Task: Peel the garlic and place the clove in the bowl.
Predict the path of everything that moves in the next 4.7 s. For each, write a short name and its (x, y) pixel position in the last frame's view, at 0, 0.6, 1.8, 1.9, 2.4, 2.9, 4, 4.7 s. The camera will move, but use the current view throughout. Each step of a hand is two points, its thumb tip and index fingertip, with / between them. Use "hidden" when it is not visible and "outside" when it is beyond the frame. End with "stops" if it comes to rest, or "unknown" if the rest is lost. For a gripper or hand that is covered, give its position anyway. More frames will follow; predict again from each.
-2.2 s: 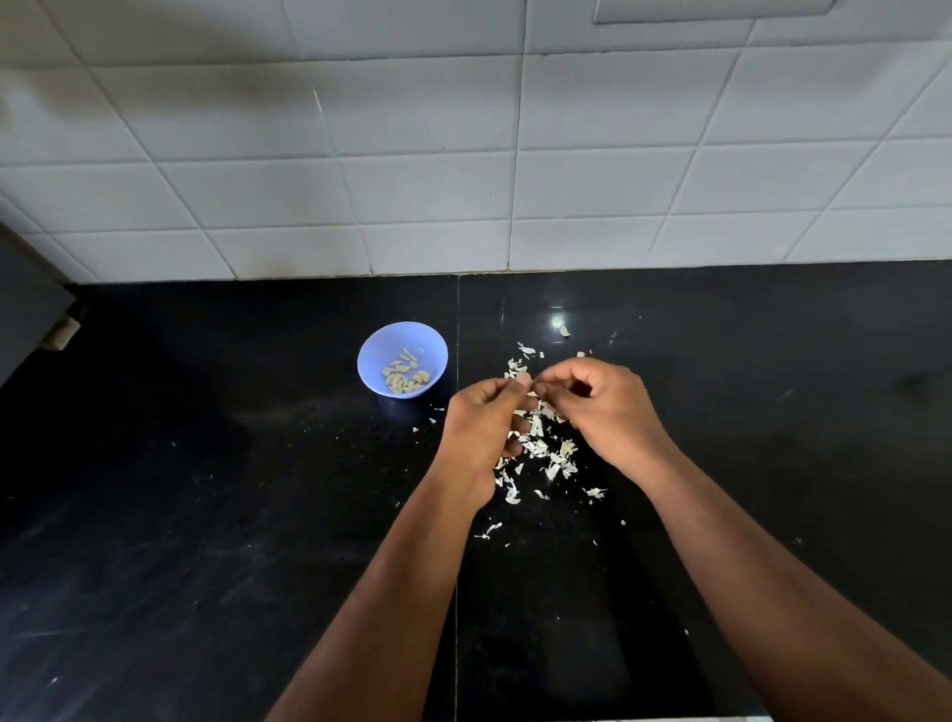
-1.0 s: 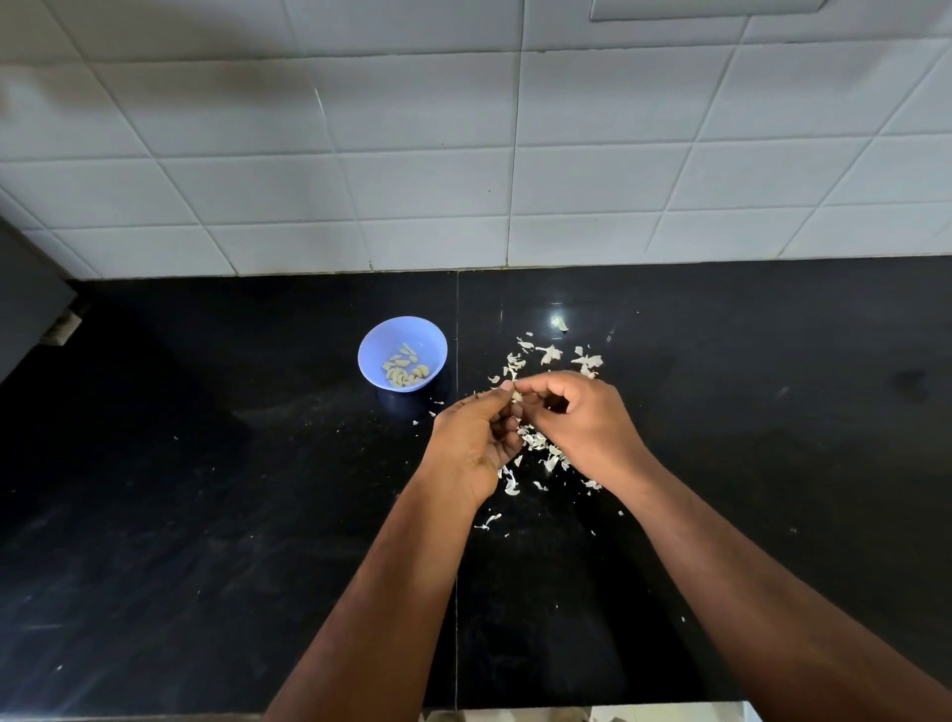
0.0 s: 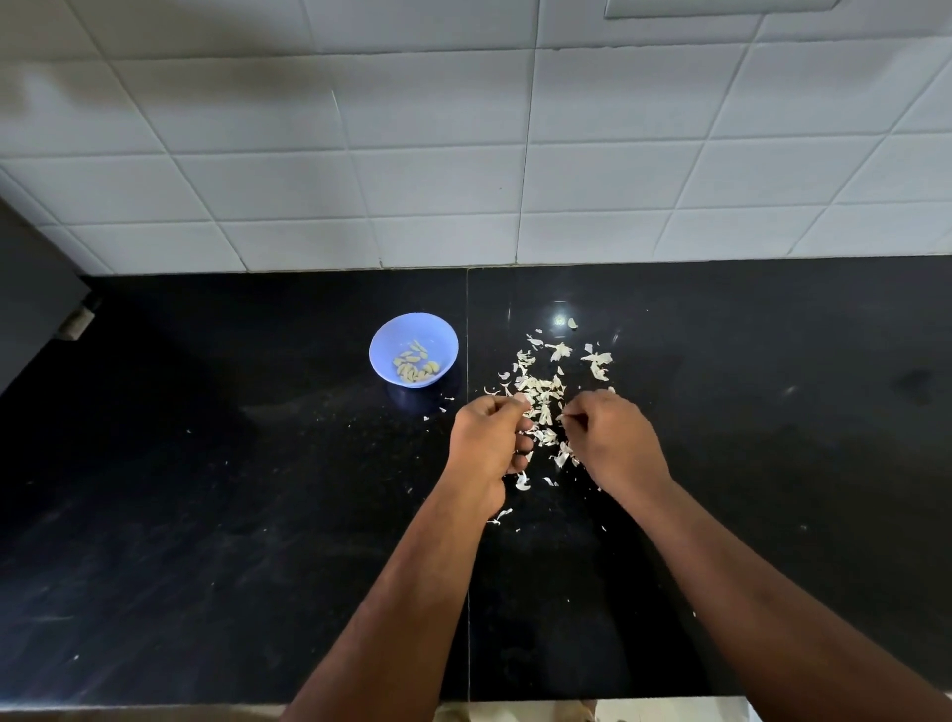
garlic clove: (522, 399) (525, 398) (546, 391) (537, 388) (552, 387) (548, 384) (552, 374) (556, 378)
left hand: (524, 403)/(527, 407) (529, 407)/(534, 407) (540, 397)/(541, 402) (532, 404)/(534, 410) (555, 386)/(558, 390) (551, 390)/(550, 385) (542, 373)/(557, 402) (545, 382)/(555, 399)
right hand: (571, 416)/(568, 422) (576, 422)/(568, 425) (552, 394)/(543, 385) (560, 389)/(553, 377) (559, 387)/(551, 377) (556, 382)/(552, 371) (557, 387)/(552, 372) (562, 380)/(546, 380)

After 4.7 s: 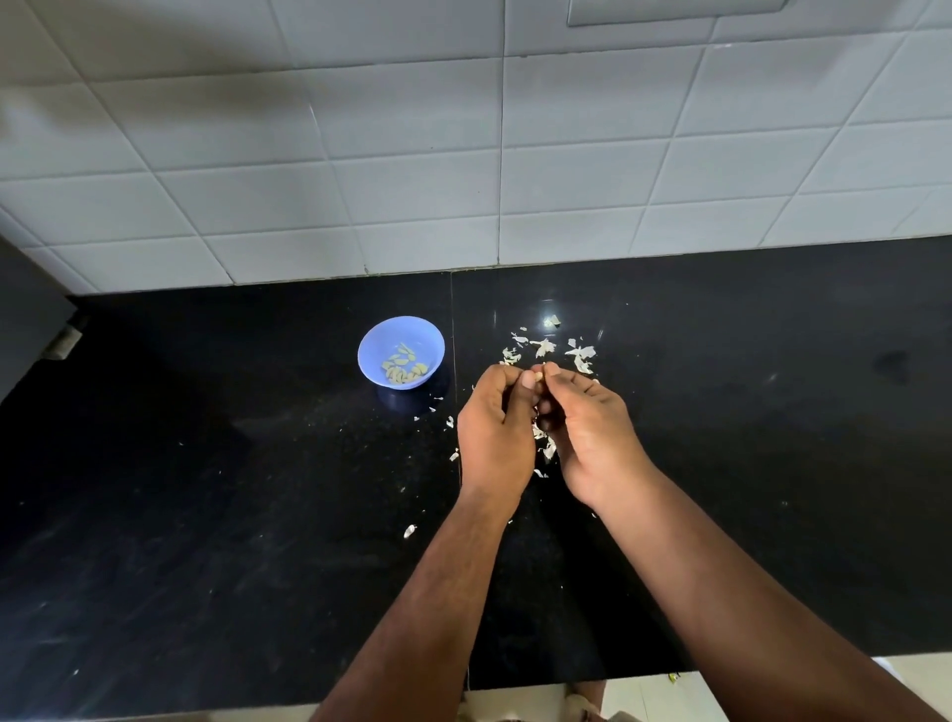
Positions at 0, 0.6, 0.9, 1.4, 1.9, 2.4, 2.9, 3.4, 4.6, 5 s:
garlic clove: (538, 371) (530, 370) (530, 372) (532, 376) (544, 371) (526, 377) (518, 378) (510, 365) (488, 369) (445, 360)
left hand: (528, 375)/(538, 391) (523, 370)/(533, 382) (519, 368)/(533, 376) (519, 369)/(523, 381) (494, 375)/(511, 378) (519, 367)/(526, 372) (519, 374)/(517, 380) (487, 355)/(499, 399) (492, 381)/(501, 386) (384, 389)/(406, 404)
right hand: (544, 372)/(529, 373) (535, 371)/(519, 370) (534, 369)/(520, 369) (539, 379)/(529, 370) (549, 377)/(540, 366) (533, 385)/(533, 375) (529, 376)/(522, 371) (520, 371)/(509, 358) (493, 375)/(487, 375) (448, 353)/(445, 351)

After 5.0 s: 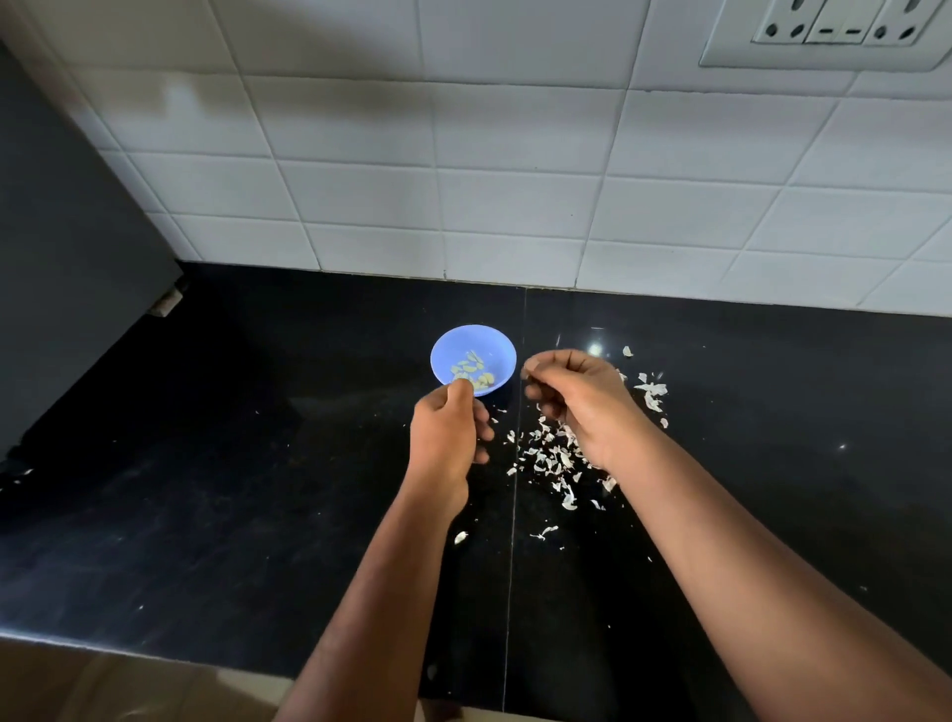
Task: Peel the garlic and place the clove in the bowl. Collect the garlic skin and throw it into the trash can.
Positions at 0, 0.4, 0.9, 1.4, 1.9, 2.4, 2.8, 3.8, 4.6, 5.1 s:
garlic clove: (525, 375) (489, 354) (464, 377) (478, 376) (539, 390) (564, 381) (510, 343) hidden hidden hidden
pile of garlic skins: (556, 451) (556, 451) (556, 451) (556, 451) (556, 451) (556, 451) (556, 451) (556, 451) (605, 438) (586, 443)
left hand: (462, 394)/(482, 412) (422, 395)/(436, 413) (462, 380)/(469, 388) (465, 382)/(472, 384) (533, 428)/(523, 424) (524, 425)/(536, 429) (533, 429)/(534, 437) (579, 427)/(570, 388) (578, 420)/(573, 424) (551, 398)/(551, 411)
right hand: (528, 369)/(527, 367) (502, 347)/(489, 345) (467, 375)/(453, 373) (473, 380)/(464, 377) (544, 395)/(535, 387) (573, 386)/(563, 378) (516, 355)/(512, 342) (663, 394)/(671, 392) (606, 404)/(622, 400) (581, 391)/(582, 356)

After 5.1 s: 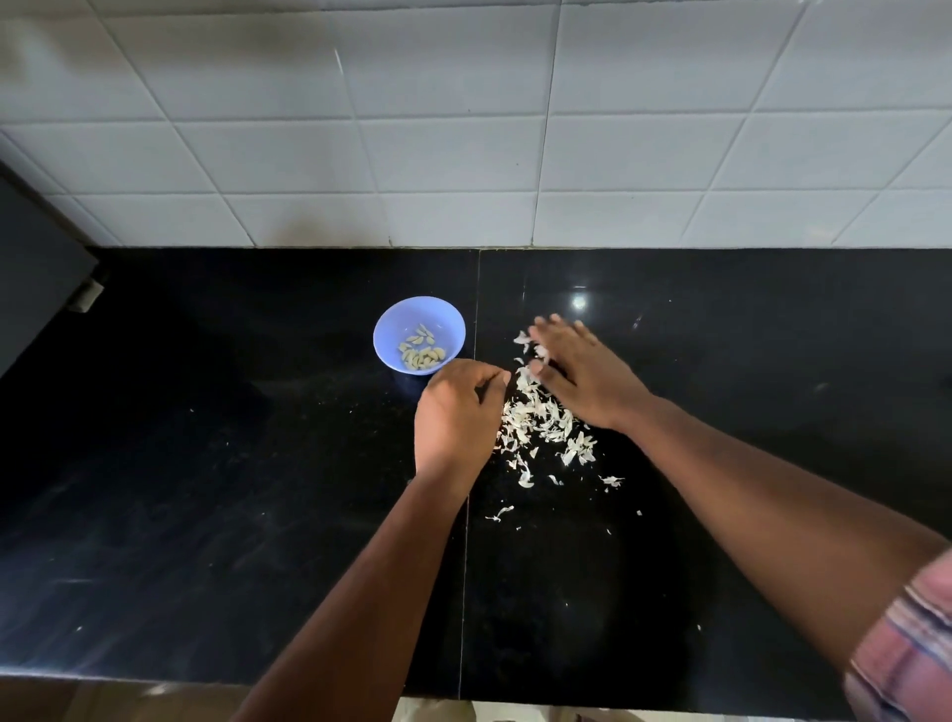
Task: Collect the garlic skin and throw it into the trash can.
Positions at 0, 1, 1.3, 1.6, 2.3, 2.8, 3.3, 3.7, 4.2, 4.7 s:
pile of garlic skins: (538, 417) (412, 521) (384, 522) (433, 497) (424, 545) (360, 511) (388, 506) (397, 545) hidden hidden
left hand: (498, 373)/(499, 387) (398, 423)/(451, 416) (391, 410)/(443, 402) (393, 406)/(434, 395) (447, 401)/(489, 397) (424, 382)/(467, 382) (377, 420)/(419, 412) (393, 419)/(440, 411) (403, 411)/(439, 409) (414, 416)/(446, 412)
right hand: (533, 362)/(535, 322) (500, 449)/(533, 402) (510, 375)/(516, 347) (476, 379)/(473, 351) (493, 517)/(544, 412) (499, 387)/(501, 354) (445, 452)/(425, 417) (448, 550)/(430, 452) (451, 462)/(448, 440) (476, 430)/(500, 434)

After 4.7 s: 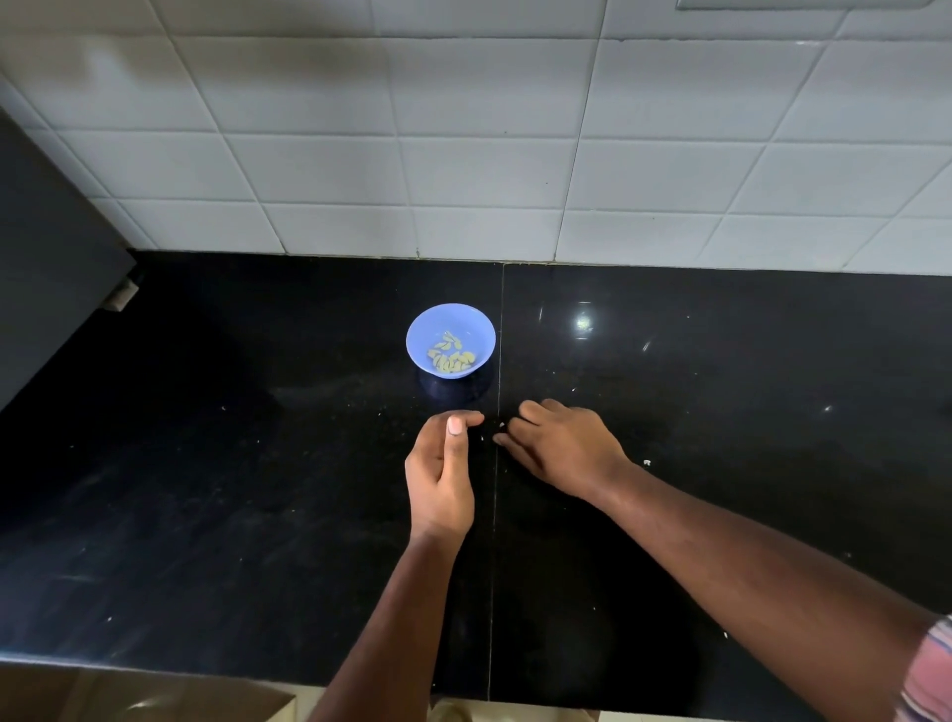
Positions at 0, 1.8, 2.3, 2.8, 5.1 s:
left hand: (451, 416)/(478, 415) outside unknown
right hand: (503, 434)/(527, 439) outside unknown

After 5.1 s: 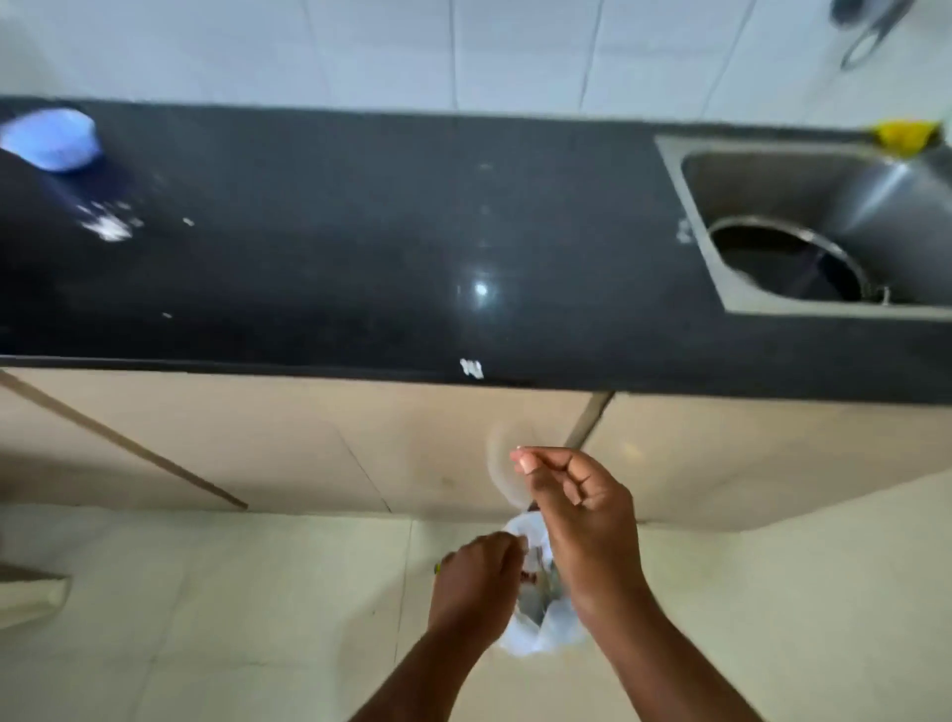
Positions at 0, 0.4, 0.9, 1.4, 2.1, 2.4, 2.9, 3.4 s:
small garlic skin scraps: (109, 226) (109, 226) (109, 226) (109, 226) (109, 226) (109, 226) (109, 226) (98, 255)
white piece of garlic skin: (472, 368) (319, 332) (142, 290) (113, 283) stops
left hand: (514, 539)/(506, 570) (298, 341)/(292, 387) outside/(11, 249) outside outside/(5, 169) outside/(12, 173) (30, 187)/(33, 184) outside/(64, 207)
right hand: (530, 446)/(529, 443) (453, 354)/(524, 350) (94, 277)/(195, 250) (220, 193)/(270, 181) (134, 151)/(195, 142) (28, 216)/(61, 197) (105, 141)/(144, 172) (128, 167)/(212, 184)

